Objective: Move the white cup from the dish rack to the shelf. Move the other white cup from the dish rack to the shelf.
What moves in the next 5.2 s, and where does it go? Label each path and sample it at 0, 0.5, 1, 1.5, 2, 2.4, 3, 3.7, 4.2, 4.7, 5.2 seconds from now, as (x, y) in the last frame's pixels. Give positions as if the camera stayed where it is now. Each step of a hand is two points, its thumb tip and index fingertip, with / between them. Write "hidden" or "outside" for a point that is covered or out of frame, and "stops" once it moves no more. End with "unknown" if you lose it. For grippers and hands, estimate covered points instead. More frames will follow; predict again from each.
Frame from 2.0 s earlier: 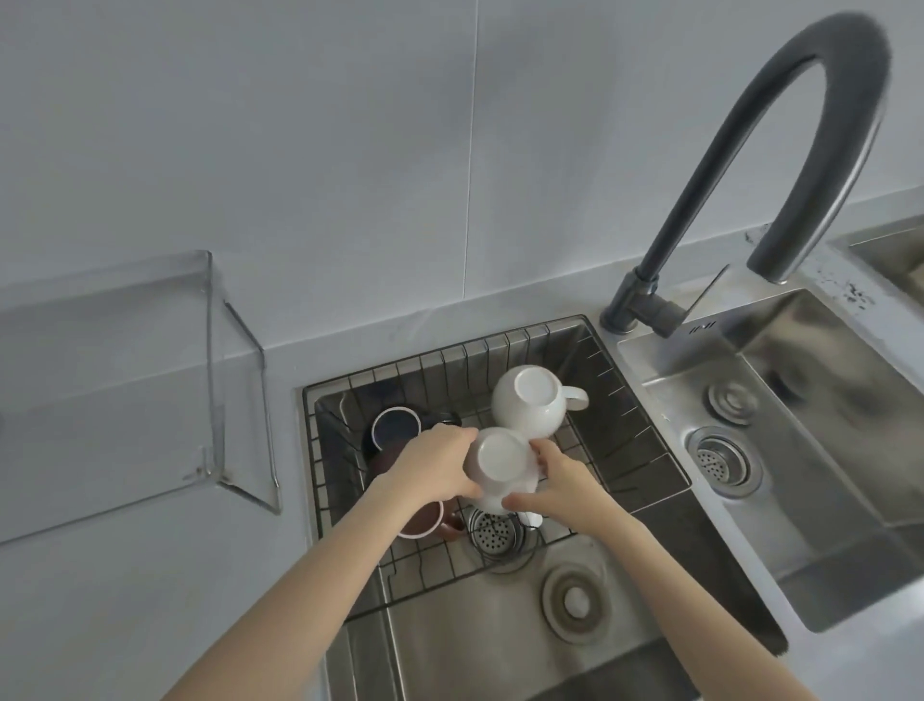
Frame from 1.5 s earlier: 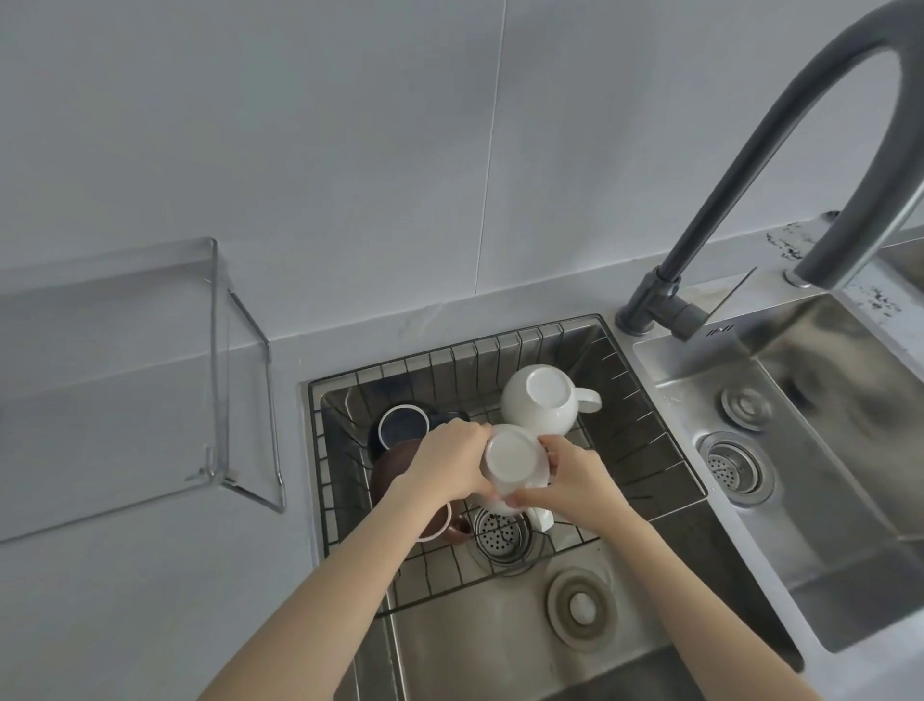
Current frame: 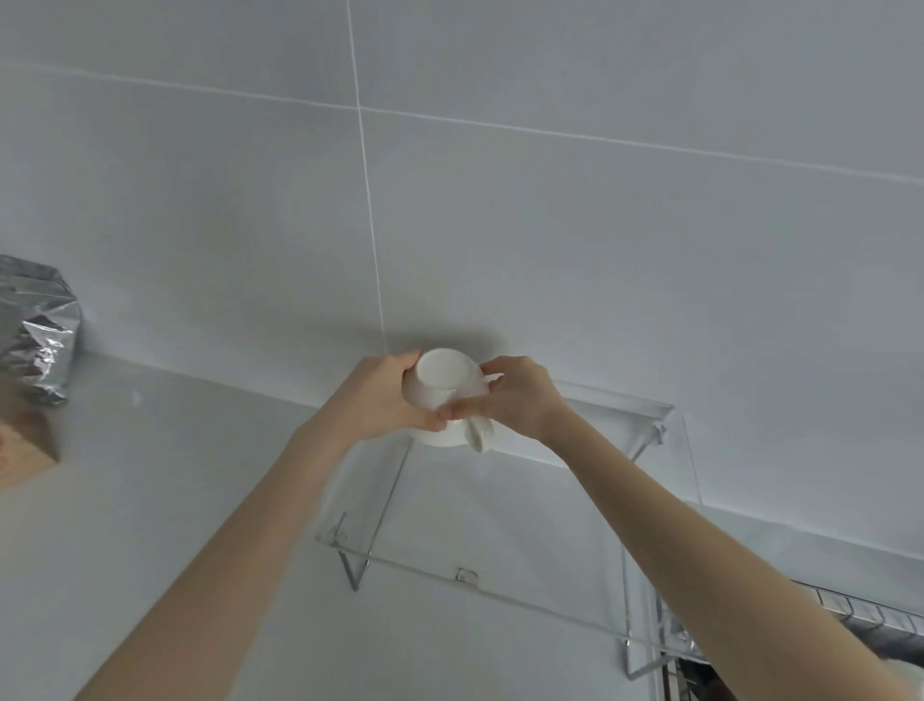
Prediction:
white cup: (907, 676) (907, 676) (907, 676) (907, 676) outside outside (841, 488) (606, 426) (602, 432) stops
left hand: (447, 428)/(444, 368) (440, 426)/(436, 371) (613, 442)/(601, 368) outside/(922, 652) outside/(916, 685) outside/(913, 677) (897, 534)/(816, 499) (622, 442)/(590, 421) (621, 445)/(587, 431) (741, 470)/(723, 409) outside
right hand: (440, 412)/(468, 379) (431, 408)/(458, 381) (623, 422)/(625, 374) outside outside outside (887, 559)/(890, 481) (607, 457)/(629, 421) (608, 461)/(625, 399) (841, 495)/(845, 441) outside

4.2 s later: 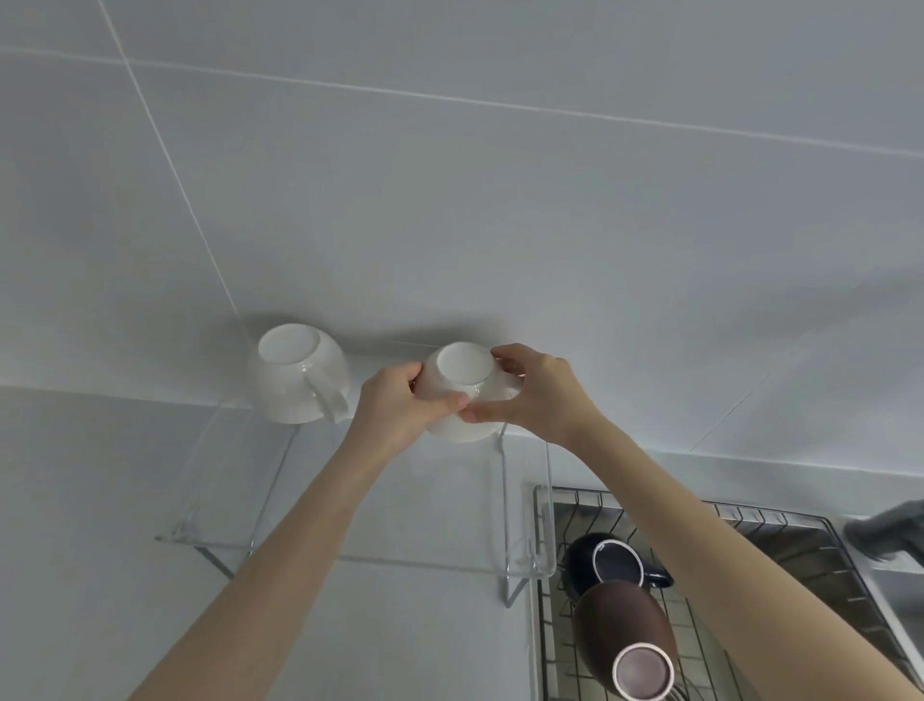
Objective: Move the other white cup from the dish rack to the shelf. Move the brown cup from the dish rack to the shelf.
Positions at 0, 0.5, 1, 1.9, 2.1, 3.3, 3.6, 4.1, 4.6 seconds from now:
brown cup: (625, 639) (625, 639) (629, 637) (652, 614) (683, 559) (268, 469) (269, 469) (255, 470) (255, 470)
black cup: (603, 565) (603, 565) (603, 565) (603, 565) (603, 565) (603, 565) (603, 565) (603, 565) (616, 581)
left hand: (472, 397)/(446, 389) (557, 404)/(542, 352) (660, 697)/(622, 600) (686, 659)/(645, 596) (716, 585)/(679, 553) (215, 438)/(219, 470) (219, 431)/(197, 485) (333, 429)/(336, 422) (657, 611)/(638, 557)
right hand: (460, 415)/(482, 354) (646, 414)/(657, 368) (681, 692)/(681, 620) (714, 685)/(693, 609) (761, 590)/(742, 567) (270, 433)/(300, 477) (277, 429)/(309, 485) (469, 403)/(436, 419) (693, 572)/(680, 542)

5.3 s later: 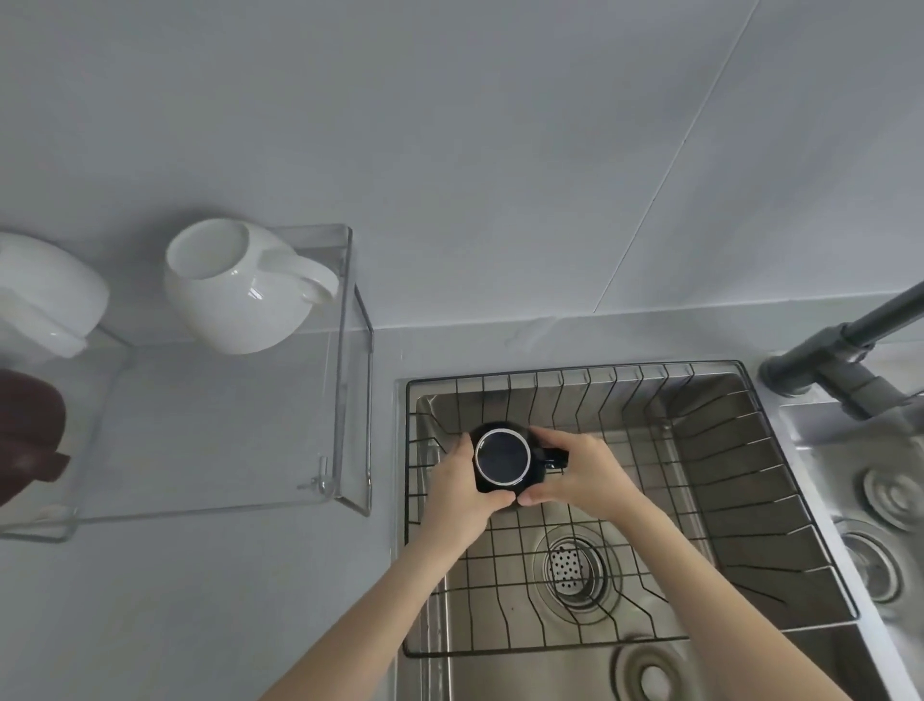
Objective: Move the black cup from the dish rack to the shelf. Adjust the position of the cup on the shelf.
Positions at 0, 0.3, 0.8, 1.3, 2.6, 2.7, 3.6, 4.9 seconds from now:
white cup: (43, 296) (43, 296) (43, 296) (43, 296) (43, 296) (43, 296) (43, 296) outside
brown cup: (26, 434) (26, 434) (26, 434) (26, 434) (26, 434) (26, 434) outside outside
black cup: (505, 460) (525, 454) (286, 360) (206, 422) (197, 433) stops
left hand: (519, 495)/(496, 441) (534, 487)/(505, 419) (239, 443)/(221, 364) (136, 498)/(152, 425) (67, 435)/(99, 394) outside outside outside
right hand: (521, 504)/(517, 437) (544, 505)/(535, 426) (254, 451)/(266, 351) (130, 514)/(200, 413) (287, 459)/(272, 393) (172, 462)/(194, 354) outside/(44, 404) outside

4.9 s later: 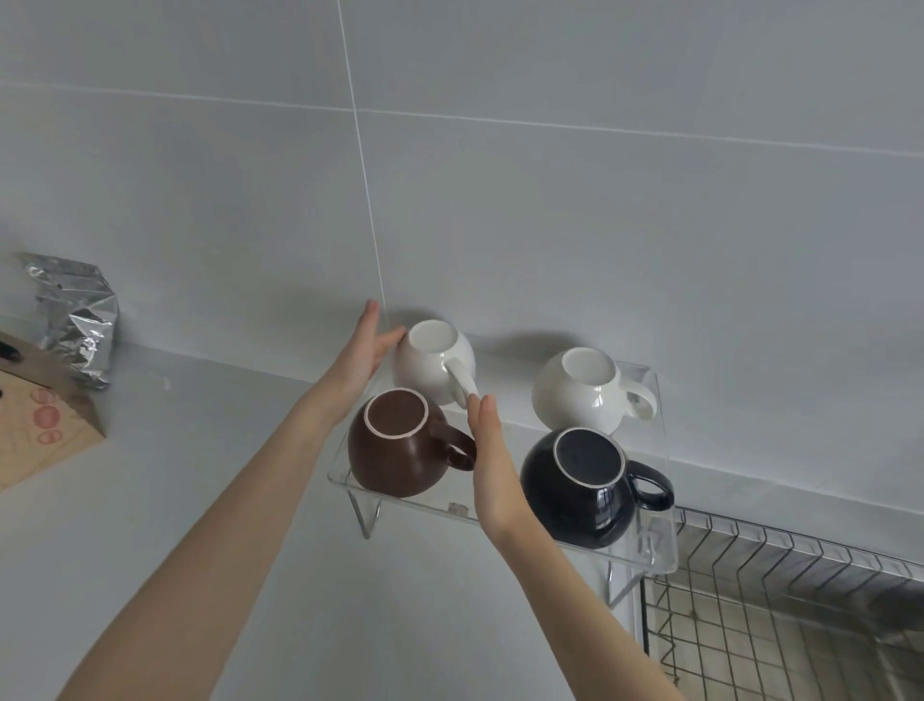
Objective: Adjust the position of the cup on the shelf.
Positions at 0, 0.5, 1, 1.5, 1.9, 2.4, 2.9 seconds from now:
white cup: (580, 390) (580, 390) (580, 390) (580, 390) (587, 391) (592, 392) (599, 394)
left hand: (375, 304)/(408, 329) (376, 316)/(410, 337) (372, 318)/(408, 345) (535, 340)/(549, 359) (537, 348)/(585, 363) (536, 350)/(563, 368) (596, 340)/(591, 347)
right hand: (490, 390)/(456, 378) (494, 376)/(473, 366) (506, 358)/(487, 356) (725, 390)/(677, 376) (709, 398)/(655, 383) (718, 393)/(661, 380) (704, 381)/(688, 363)

